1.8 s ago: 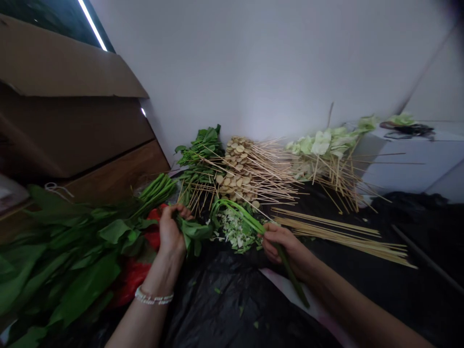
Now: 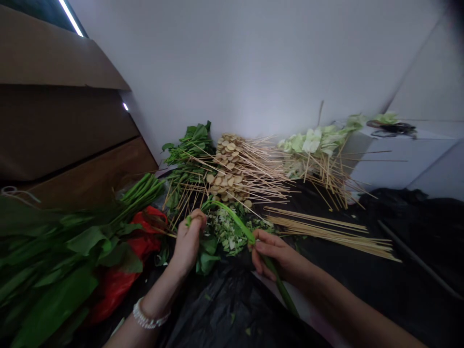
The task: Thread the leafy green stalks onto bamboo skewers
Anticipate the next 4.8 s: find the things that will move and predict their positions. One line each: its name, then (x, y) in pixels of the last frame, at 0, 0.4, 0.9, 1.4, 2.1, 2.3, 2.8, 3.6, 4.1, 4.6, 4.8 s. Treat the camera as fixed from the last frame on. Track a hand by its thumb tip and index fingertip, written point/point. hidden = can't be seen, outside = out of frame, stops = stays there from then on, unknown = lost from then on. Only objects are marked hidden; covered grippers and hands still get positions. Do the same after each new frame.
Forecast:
leafy green stalk: (254, 242) (256, 237) (254, 250) (254, 253) (260, 242) (259, 244) (260, 243) (256, 251) (257, 255) (265, 241) (267, 238)
bunch of plucked green leaves: (205, 251) (204, 260) (210, 273) (191, 259) (194, 259) (195, 260) (194, 260) (195, 248) (215, 257) (181, 247) (180, 243)
left hand: (207, 222)/(207, 232) (211, 213)/(219, 216) (235, 236)/(235, 233) (208, 223)/(217, 218) (201, 223)/(212, 211) (205, 225)/(215, 216) (206, 226)/(209, 220) (218, 231)/(219, 216) (226, 244)/(231, 237) (174, 206)/(182, 209) (171, 206)/(177, 209)
right hand: (252, 241)/(252, 246) (261, 239)/(256, 246) (255, 248)/(239, 254) (253, 256)/(241, 263) (254, 241)/(244, 244) (253, 244)/(244, 250) (255, 240)/(244, 247) (250, 247)/(240, 259) (246, 251)/(239, 262) (256, 234)/(249, 237) (260, 226)/(253, 232)

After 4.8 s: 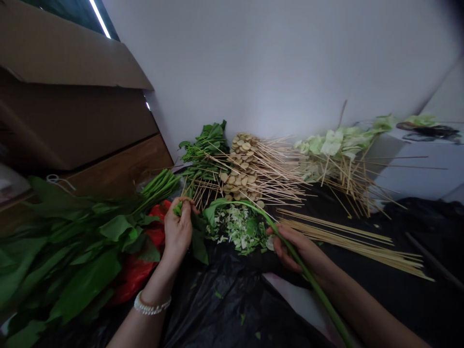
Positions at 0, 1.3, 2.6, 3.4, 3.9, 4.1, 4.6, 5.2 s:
leafy green stalk: (283, 240) (282, 243) (277, 252) (273, 249) (272, 251) (274, 252) (278, 263) (277, 270)
bunch of plucked green leaves: (196, 237) (209, 237) (215, 236) (207, 231) (202, 237) (234, 252) (244, 265) (237, 257)
left hand: (189, 200)/(195, 204) (226, 225)/(232, 220) (217, 221)/(229, 217) (215, 216)/(216, 218) (206, 207)/(206, 206) (234, 234)/(251, 225) (248, 251)/(255, 244) (243, 247)/(245, 251)
right hand: (276, 227)/(267, 232) (272, 230)/(268, 236) (262, 256)/(256, 242) (263, 248)/(255, 255) (262, 247)/(255, 255) (261, 249)/(256, 255) (259, 258)/(254, 258) (249, 249)/(250, 259)

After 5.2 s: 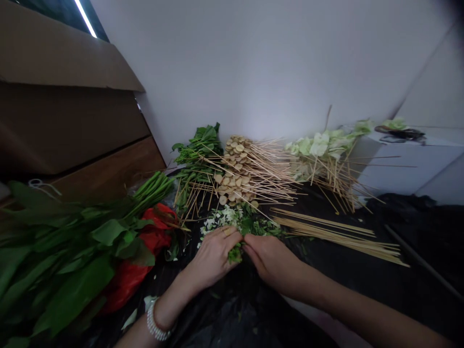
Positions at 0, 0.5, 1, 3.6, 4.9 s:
leafy green stalk: (272, 266) (293, 264) (293, 259) hidden hidden
bunch of plucked green leaves: (233, 256) (204, 252) (242, 264) (227, 264) (227, 264)
leafy green stalk: hidden hidden hidden (144, 144) (227, 212)
left hand: (239, 246)/(241, 250) (214, 217)/(220, 214) (251, 247)/(257, 228) (203, 158)/(200, 159) (161, 214)/(171, 206)
right hand: (245, 247)/(246, 257) (263, 221)/(257, 234) (272, 210)/(264, 217) (264, 211)/(254, 218) (255, 229)/(255, 225)

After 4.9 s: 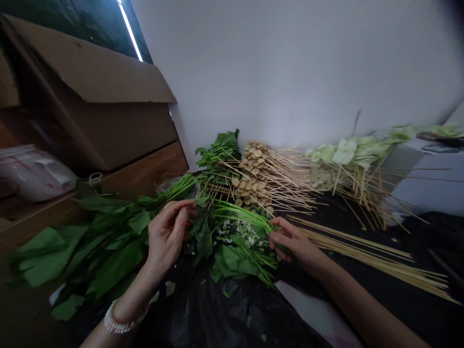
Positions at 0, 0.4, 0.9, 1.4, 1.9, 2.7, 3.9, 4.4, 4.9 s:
leafy green stalk: (243, 214) (242, 219) (244, 234) (241, 231) (241, 229) (243, 233) (238, 233) (235, 232) (247, 214)
left hand: (187, 209)/(194, 203) (194, 195)/(200, 192) (238, 230)/(245, 228) (236, 186)/(237, 216) (222, 224)/(224, 230) (230, 207)/(226, 211) (262, 240)/(259, 239) (266, 234)/(258, 240) (218, 182)/(212, 171)
right hand: (269, 232)/(269, 229) (268, 237)/(272, 234) (268, 246)/(264, 244) (266, 245)/(261, 236) (267, 243)/(261, 234) (270, 233)/(266, 237) (270, 239)/(266, 244) (272, 233)/(268, 241) (275, 222)/(275, 230)

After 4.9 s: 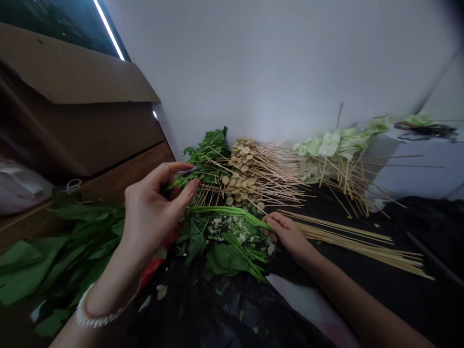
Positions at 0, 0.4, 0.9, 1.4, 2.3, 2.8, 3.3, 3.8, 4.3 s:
bunch of plucked green leaves: (173, 187) (194, 238) (185, 256) (185, 254) (184, 238) hidden hidden hidden (182, 231)
left hand: (198, 182)/(193, 172) (212, 222)/(212, 221) (222, 222)/(219, 239) (222, 236)/(224, 244) (196, 196)/(197, 209) (255, 240)/(259, 228) (253, 241)/(252, 237) (252, 239)/(252, 247) (181, 191)/(184, 199)
right hand: (263, 218)/(264, 226) (259, 224)/(262, 237) (256, 232)/(255, 244) (257, 227)/(258, 238) (257, 243)/(254, 239) (258, 227)/(253, 237) (255, 226)/(255, 238) (255, 228)/(254, 239) (258, 233)/(250, 231)

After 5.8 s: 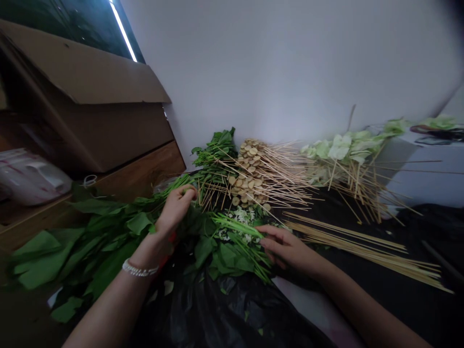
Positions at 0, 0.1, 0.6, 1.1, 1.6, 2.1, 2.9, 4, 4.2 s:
leafy green stalk: (241, 227) (240, 226) (249, 233) (249, 240) (254, 224) (250, 221) (250, 210) (251, 210) (251, 214)
bunch of plucked green leaves: (183, 225) (185, 224) (211, 246) (218, 242) (217, 240) (216, 236) (201, 255) (190, 231) (212, 250)
left hand: (194, 193)/(198, 200) (193, 190)/(199, 197) (253, 239)/(254, 232) (244, 242)/(245, 239) (250, 223)/(246, 230) (239, 197)/(237, 204) (225, 225)/(226, 227) (196, 195)/(198, 200) (233, 213)/(231, 211)
right hand: (257, 242)/(250, 233) (258, 240)/(251, 231) (255, 252)/(248, 239) (255, 253)/(253, 257) (260, 236)/(255, 241) (266, 229)/(262, 234) (267, 224)/(263, 229) (268, 224)/(262, 230) (266, 225)/(259, 232)

